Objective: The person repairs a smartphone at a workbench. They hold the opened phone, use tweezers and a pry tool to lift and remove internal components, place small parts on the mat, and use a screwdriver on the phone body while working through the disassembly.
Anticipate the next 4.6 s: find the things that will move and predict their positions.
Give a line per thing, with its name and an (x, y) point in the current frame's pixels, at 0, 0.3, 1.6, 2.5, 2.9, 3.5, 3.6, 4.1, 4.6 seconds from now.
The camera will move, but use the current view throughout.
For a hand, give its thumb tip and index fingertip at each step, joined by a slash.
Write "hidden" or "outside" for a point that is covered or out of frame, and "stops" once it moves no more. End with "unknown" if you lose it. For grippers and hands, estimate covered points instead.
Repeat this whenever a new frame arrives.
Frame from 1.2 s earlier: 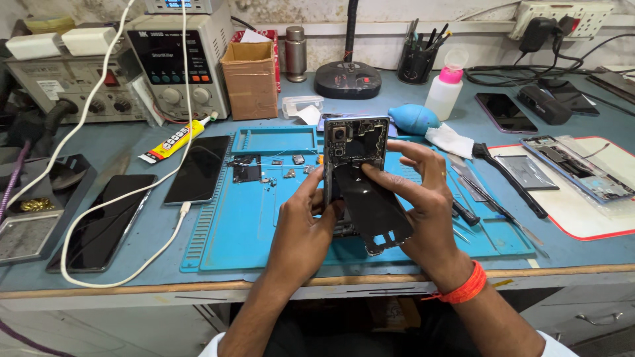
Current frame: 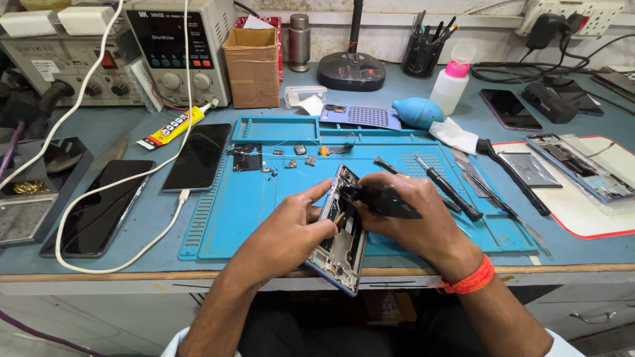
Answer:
opened smartphone with black film flap: (339, 230) (340, 230) (344, 231) (355, 184) (357, 183) (358, 208) (360, 221) (354, 240) (359, 251)
left hand: (332, 229)/(337, 178) (332, 226)/(335, 177) (332, 223)/(338, 180) (338, 198)/(339, 157) (337, 200)/(336, 155) (344, 214)/(332, 152) (344, 225)/(349, 169) (337, 233)/(347, 206) (358, 257)/(352, 236)
right hand: (358, 213)/(358, 184) (358, 220)/(364, 186) (356, 214)/(347, 162) (376, 230)/(366, 205) (383, 232)/(367, 205) (400, 165)/(412, 148) (418, 147)/(421, 124) (428, 207)/(435, 196) (421, 205)/(434, 199)

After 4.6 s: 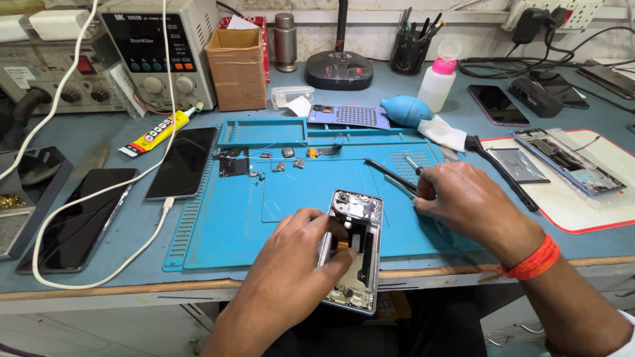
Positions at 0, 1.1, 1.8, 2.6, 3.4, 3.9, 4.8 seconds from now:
silver metal tweezers: hidden (430, 194) (434, 206) (434, 211) (438, 237) (434, 245) (421, 265)
left hand: (350, 258)/(344, 236) (360, 327)/(358, 248) (357, 324)/(355, 249) (354, 323)/(354, 246) (352, 315)/(354, 245) (350, 313)/(350, 243) (353, 313)/(353, 235)
right hand: (413, 202)/(426, 196) (418, 197)/(433, 185) (414, 211)/(428, 204) (410, 215)/(412, 212) (408, 231)/(414, 222) (406, 237)/(412, 227) (400, 253)/(396, 232)

